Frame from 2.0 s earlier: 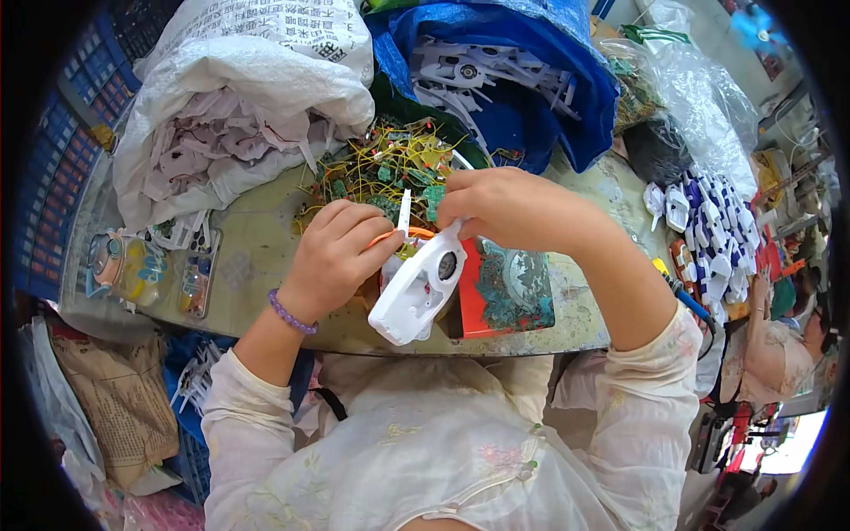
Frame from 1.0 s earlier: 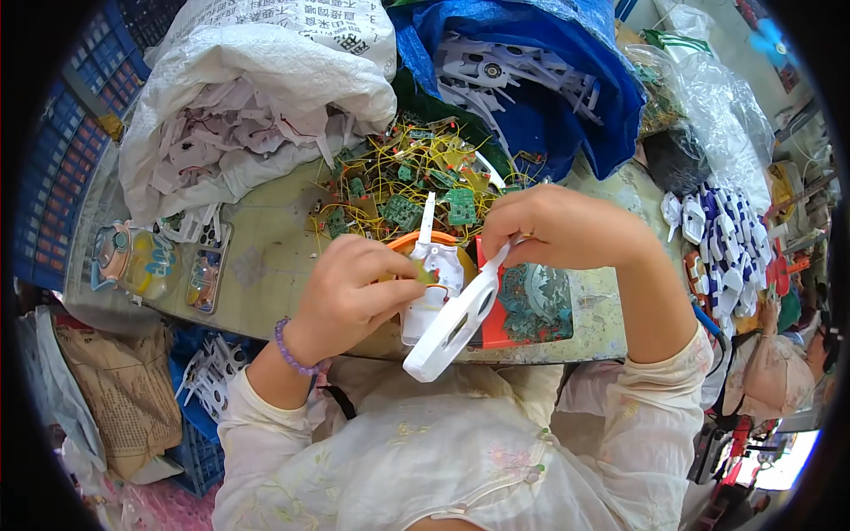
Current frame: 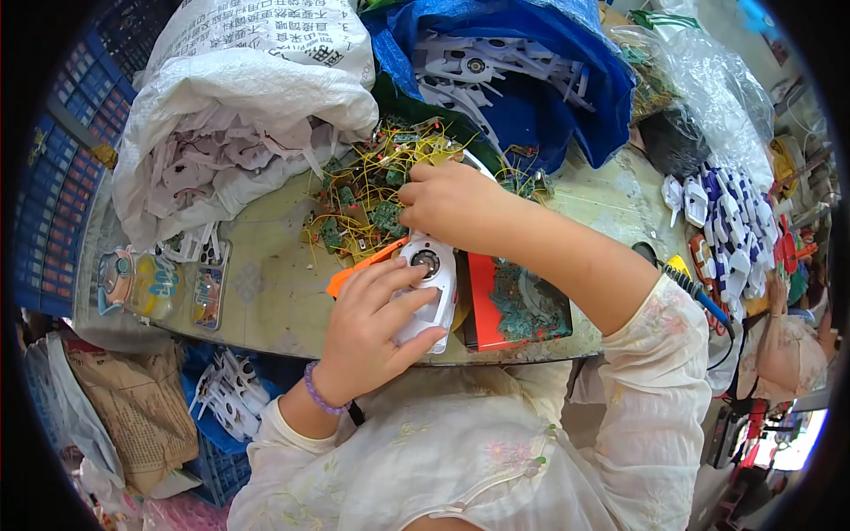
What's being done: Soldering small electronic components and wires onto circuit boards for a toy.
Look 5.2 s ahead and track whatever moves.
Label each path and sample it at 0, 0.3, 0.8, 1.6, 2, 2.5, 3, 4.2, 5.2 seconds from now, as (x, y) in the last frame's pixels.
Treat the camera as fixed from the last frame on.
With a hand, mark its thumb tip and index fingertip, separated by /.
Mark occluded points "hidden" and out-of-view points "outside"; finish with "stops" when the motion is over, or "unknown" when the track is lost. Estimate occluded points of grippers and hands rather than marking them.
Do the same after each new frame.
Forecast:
white toy front shell with speaker: (429, 288) (415, 307) (250, 373) hidden hidden hidden hidden hidden hidden
white toy back shell with antenna: (425, 313) (381, 311) (243, 386) hidden hidden hidden hidden hidden hidden
white toy back shell with antenna: hidden hidden hidden hidden hidden hidden (254, 232) (410, 299) (437, 321)
small green circuit board with wires: hidden hidden hidden hidden hidden hidden hidden (448, 211) (510, 309)
left hand: (436, 333)/(429, 289) (424, 324)/(373, 234) (251, 388)/(247, 345) (219, 361)/(209, 370) (191, 315)/(182, 311) (283, 112)/(260, 95) (243, 280)/(231, 248) (403, 348)/(399, 355) (495, 350)/(499, 263)
right hand: (430, 225)/(416, 222) (432, 235)/(410, 218) (489, 292)/(459, 248) (551, 331)/(550, 289) (555, 318)/(562, 294) (545, 319)/(552, 298) (540, 337)/(549, 325) (454, 228)/(445, 196) (524, 333)/(512, 283)

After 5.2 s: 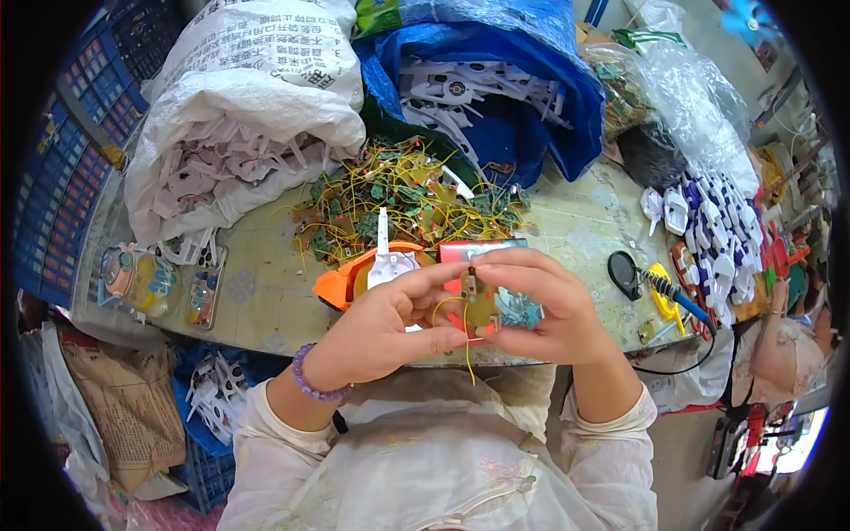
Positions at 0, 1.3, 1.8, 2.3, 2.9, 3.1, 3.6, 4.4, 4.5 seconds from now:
white toy back shell with antenna: (392, 272) (392, 272) (392, 272) (392, 272) (392, 272) (392, 272) (392, 272) (424, 279) (426, 279)
small green circuit board with wires: (478, 303) (501, 276) (493, 271) (512, 288) (526, 275) (509, 284) (483, 276) hidden hidden
left hand: (463, 340)/(469, 263) (460, 301)/(468, 289) (466, 242)/(483, 240) (466, 266)/(486, 256) (466, 276)/(487, 266) (470, 266)/(495, 258) (420, 239)/(402, 241) (436, 311)/(434, 302) (435, 312)/(435, 302)
right hand: (493, 328)/(476, 274) (515, 300)/(513, 250) (507, 299)/(494, 272) (528, 289)/(524, 255) (538, 282)/(538, 249) (527, 285)/(525, 249) (496, 275)/(484, 264) (459, 300)/(450, 275) (457, 301)/(452, 280)

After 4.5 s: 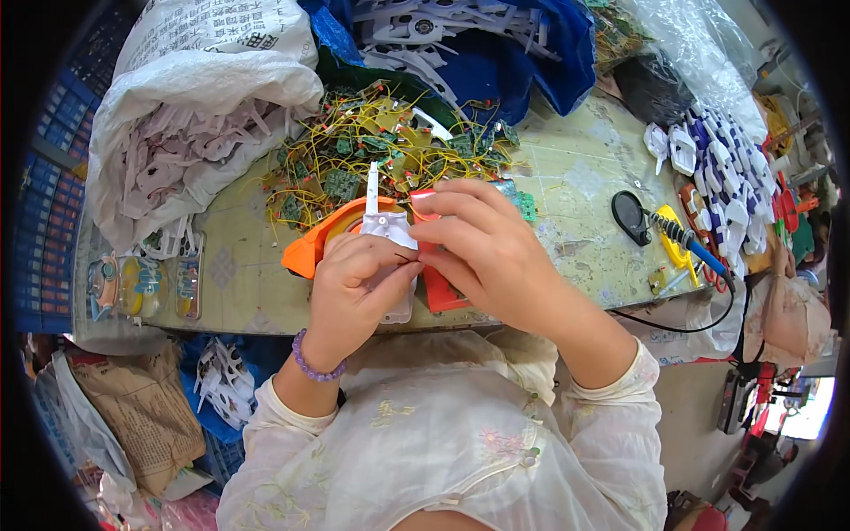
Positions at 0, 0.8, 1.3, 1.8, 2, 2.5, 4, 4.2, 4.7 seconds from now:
white toy back shell with antenna: (389, 239) (400, 246) (402, 241) (406, 239) (407, 242) (405, 249) (402, 239) (397, 236) (389, 240)
small green circuit board with wires: hidden (458, 242) (465, 239) (465, 239) (465, 239) (465, 239) (454, 257) (447, 262) (440, 264)
left hand: (413, 272)/(411, 262) (424, 276)/(424, 261) (430, 275)/(433, 262) (424, 282)/(433, 262) (425, 285)/(431, 263) (427, 273)/(433, 256) (429, 282)/(428, 274) (421, 286)/(421, 278) (428, 289)/(425, 282)
right hand: (433, 258)/(423, 235) (461, 273)/(469, 242) (501, 257)/(519, 213) (706, 266)/(715, 268) (705, 249)/(708, 247) (687, 270)/(696, 274) (488, 291)/(493, 260) (456, 291)/(456, 241) (485, 280)/(501, 233)

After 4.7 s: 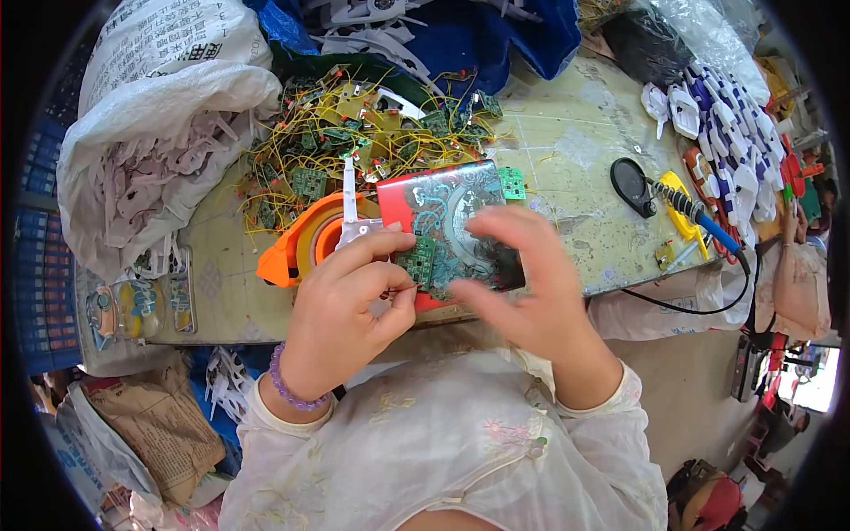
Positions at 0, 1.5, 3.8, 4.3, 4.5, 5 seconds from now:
blue-handled soldering iron: (708, 224) (654, 361) (561, 344) (564, 345) (566, 346) (557, 348)
right hand: (468, 276)/(479, 223) (711, 424)/(701, 377) (621, 369)/(603, 332) unknown

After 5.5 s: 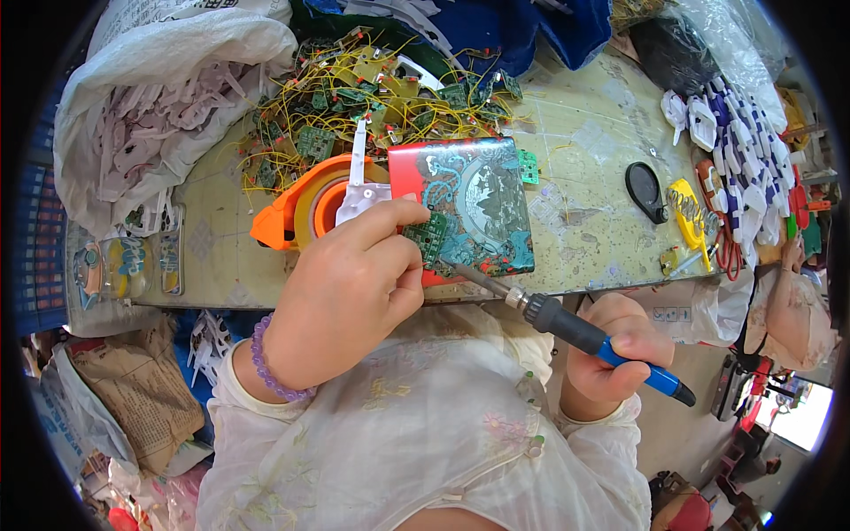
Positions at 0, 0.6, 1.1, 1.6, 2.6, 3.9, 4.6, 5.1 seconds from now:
blue-handled soldering iron: (584, 336) (618, 326) (617, 333) (614, 330) (613, 329) (569, 338) (569, 336) (559, 346)
right hand: (634, 387)/(621, 340) (663, 366)/(646, 331) (662, 373)/(645, 335) (656, 371)/(641, 332) (663, 366)/(643, 330) (620, 395)/(612, 346) (623, 389)/(607, 344) (610, 410)/(599, 358)

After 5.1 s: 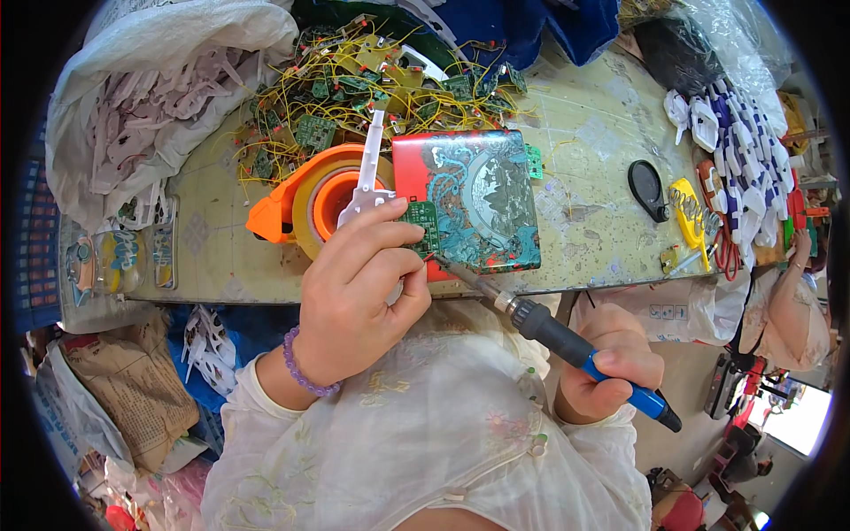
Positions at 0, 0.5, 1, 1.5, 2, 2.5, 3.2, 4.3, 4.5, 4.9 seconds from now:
white toy back shell with antenna: (367, 204) (367, 204) (367, 204) (367, 204) (367, 204) (348, 249) (323, 218) (342, 216) (332, 221) (332, 221)
small green circuit board with wires: (420, 230) (416, 227) (412, 224) (415, 229) (411, 227) (363, 237) (331, 240) (363, 246) (344, 244) (329, 235)
blue-handled soldering iron: (568, 345) (580, 345) (760, 336) (721, 236) stops
white toy front shell with speaker: hidden hidden hidden hidden hidden hidden hidden (480, 205) (472, 220) (481, 176)
right hand: (617, 410)/(606, 357) (629, 411)/(618, 360) (778, 359)/(769, 343) (731, 230)/(723, 229) (542, 196)/(539, 182) (396, 148)/(375, 145) outside (494, 82)/(503, 92) (435, 160)/(445, 134) (390, 261)/(381, 238)

